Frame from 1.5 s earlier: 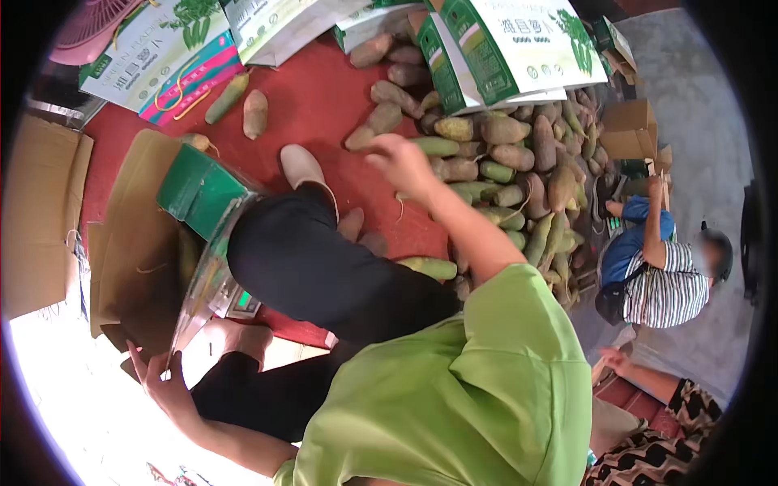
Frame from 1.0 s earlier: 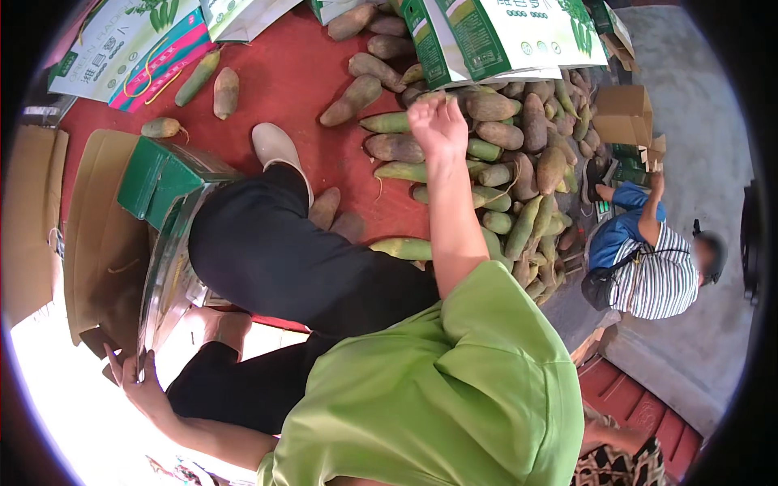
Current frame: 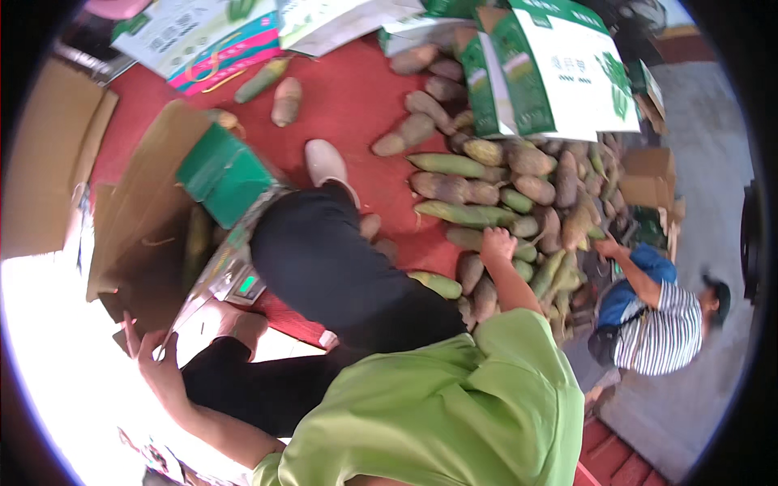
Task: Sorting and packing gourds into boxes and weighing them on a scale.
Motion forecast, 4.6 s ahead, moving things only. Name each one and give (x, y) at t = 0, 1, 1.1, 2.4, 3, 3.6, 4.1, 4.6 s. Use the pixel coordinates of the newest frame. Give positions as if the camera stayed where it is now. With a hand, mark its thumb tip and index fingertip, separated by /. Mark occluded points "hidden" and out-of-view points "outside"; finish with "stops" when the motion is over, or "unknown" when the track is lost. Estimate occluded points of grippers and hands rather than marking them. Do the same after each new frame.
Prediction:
long green gourd: (480, 242) (126, 268) (132, 268) (204, 223) stops
tapered green gourd: (450, 213) (450, 213) (450, 213) (450, 213) (450, 213) (444, 214) (444, 219) (374, 101)
left hand: (168, 339)/(162, 339) (183, 331)/(174, 328) (184, 332)/(175, 327) (170, 327)/(156, 318) (160, 334)/(142, 319) (164, 331)/(144, 316) (176, 333)/(151, 318) (176, 330)/(155, 317)
right hand: (488, 246)/(489, 235) (211, 195)/(169, 180) (203, 203)/(166, 192) (409, 181)/(404, 172) (441, 236)/(440, 237) (459, 229)/(470, 207) (464, 235)/(468, 210) (408, 140)/(408, 96)

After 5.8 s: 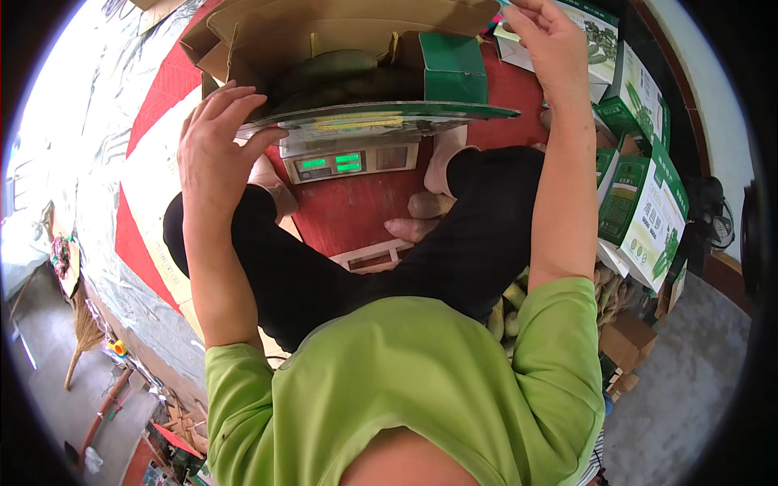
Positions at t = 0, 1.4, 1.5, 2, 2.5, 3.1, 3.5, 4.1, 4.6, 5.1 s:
green and white cardboard gift box: (359, 73) (342, 77) (350, 72) (359, 69) (369, 68) (256, 70) (118, 219) (205, 359) (240, 333) (240, 333)
left hand: (273, 132)/(260, 101) (181, 89)/(203, 89) (198, 82)/(219, 85) (234, 73)/(234, 59) (332, 115)/(336, 111) (177, 160)/(178, 158) (121, 293)/(122, 294) (205, 385)/(203, 382) (155, 324)/(153, 317) (295, 115)/(307, 103)
right hand: (505, 14)/(501, 6) (466, 71)/(454, 63) (475, 72)/(464, 64) (490, 27)/(496, 14) (467, 7)/(468, 0) outside (114, 133)/(117, 125) (191, 327)/(187, 318) (143, 165)/(150, 157) (581, 124)/(582, 126)

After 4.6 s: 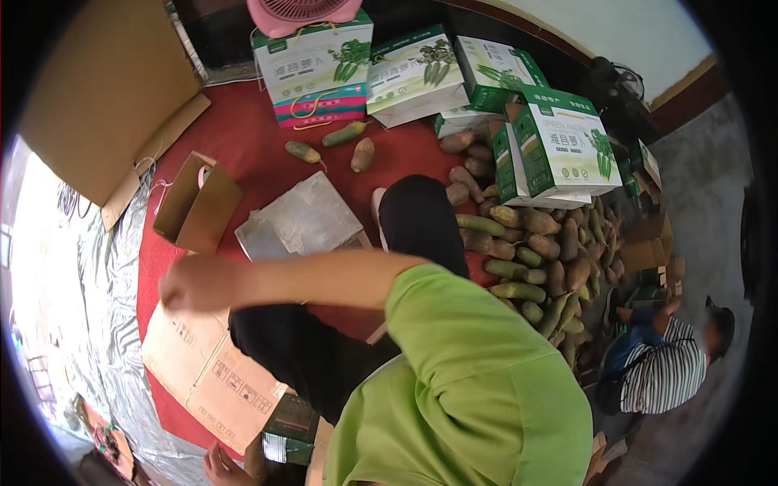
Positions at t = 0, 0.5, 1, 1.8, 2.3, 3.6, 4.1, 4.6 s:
green and white cardboard gift box: (565, 146) (565, 146) (560, 135) (569, 145) (494, 79) (297, 185) (305, 182) (300, 191)
left hand: (222, 451)/(219, 447) (258, 245)/(261, 236) (288, 233)/(290, 228) (291, 234)/(292, 229) (280, 233)/(278, 216) (254, 253)/(255, 245) (252, 248)/(253, 242) (246, 250)/(244, 247)
right hand: (176, 309)/(177, 306) (457, 130)/(461, 130) (492, 137)/(516, 132) (532, 137)/(538, 136) (575, 95)/(564, 86) (403, 157)/(398, 156) (449, 273)/(451, 265) (455, 241)/(455, 234)

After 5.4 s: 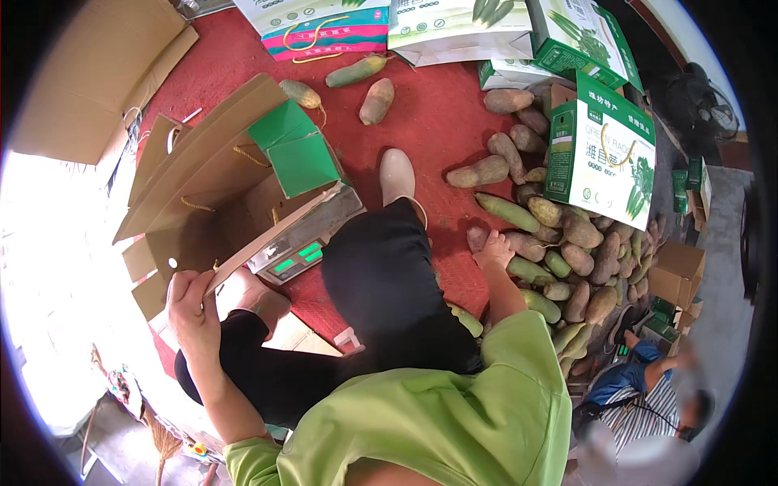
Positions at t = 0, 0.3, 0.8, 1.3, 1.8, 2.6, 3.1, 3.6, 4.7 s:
green and white cardboard gift box: (237, 194) (219, 201) (209, 232) (214, 219) (214, 217) (251, 198) (250, 194) (231, 205) (201, 225)
mottled purple-brown gourd: (484, 243) (481, 209) (189, 162) (265, 216) hidden hidden hidden (265, 207) (265, 207)
knobbly brown gourd: (478, 173) (478, 173) (478, 173) (478, 173) (478, 173) (478, 173) (484, 169) (471, 164) (186, 228)
left hand: (210, 287)/(208, 276) (214, 286)/(214, 275) (223, 294)/(224, 280) (228, 301)/(228, 283) (214, 293)/(215, 279) (204, 281)/(204, 274) (208, 286)/(206, 281) (213, 298)/(212, 282) (228, 289)/(230, 278)
right hand: (478, 254)/(493, 234) (470, 215)/(494, 196) (254, 200)/(206, 89) (267, 226)/(279, 206) (206, 231)/(197, 211) (479, 221)/(482, 204) (454, 176)/(456, 166) (472, 170)/(476, 161) (212, 240)/(192, 208)

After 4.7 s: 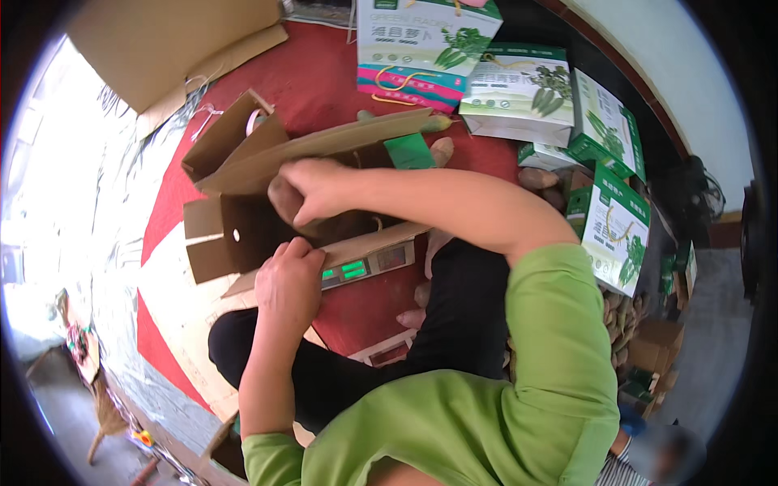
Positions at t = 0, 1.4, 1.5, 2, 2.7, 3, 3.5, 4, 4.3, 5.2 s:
green and white cardboard gift box: (310, 200) (351, 195) (353, 193) (352, 194) (334, 196) (330, 200) (316, 207) (305, 207) stops
knobbly brown gourd: (289, 198) hidden hidden hidden (364, 218) stops
pointed green gourd: (527, 271) (527, 271) (527, 271) (524, 272) (501, 262) (514, 217) (398, 142) (266, 201) (285, 213) (305, 204)
left hand: (316, 267)/(321, 259) (296, 253)/(296, 246) (300, 256)/(297, 248) (302, 257)/(301, 249) (309, 272)/(314, 254) (312, 271)/(318, 254) (316, 267)/(319, 254) (317, 277)/(322, 259) stops
right hand: (302, 221)/(287, 186) (481, 282)/(486, 275) (496, 284)/(500, 275) (506, 268)/(508, 258) (501, 273)/(506, 257) (512, 226)/(526, 205) (403, 179)/(402, 105) (286, 219)/(259, 184) (308, 222)/(275, 203) (334, 202)/(330, 185)

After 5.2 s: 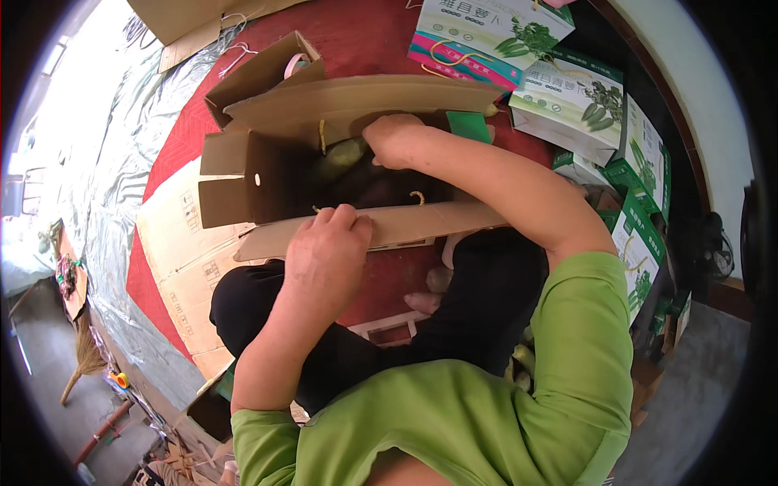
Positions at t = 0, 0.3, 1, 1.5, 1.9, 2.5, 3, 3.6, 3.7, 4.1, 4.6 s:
green and white cardboard gift box: (346, 164) (368, 164) (407, 165) (399, 163) (403, 159) (412, 157) (385, 158) (388, 163) (397, 159) (428, 160) (400, 160)
curved green gourd: (522, 358) (522, 358) (522, 358) (522, 358) (520, 359) (517, 322) (582, 182) (419, 186) (419, 186) hidden hidden
left hand: (354, 242)/(365, 223) (348, 237)/(361, 218) (328, 215)/(342, 188) (311, 196)/(316, 170) (325, 209)/(324, 183) (390, 238)/(394, 219) (396, 244)/(402, 224) (382, 236)/(395, 214) (379, 231)/(391, 210) (354, 213)/(371, 193) (318, 187)/(330, 167)
right hand: (375, 164)/(373, 145) (371, 149)/(366, 129) (476, 305)/(481, 297) (468, 330)/(470, 327) (516, 352)/(519, 344) (509, 332)/(524, 319) (562, 204)/(594, 167) (425, 152)/(419, 121) (461, 140)/(460, 112) (499, 285)/(499, 278) (494, 363)/(499, 355)

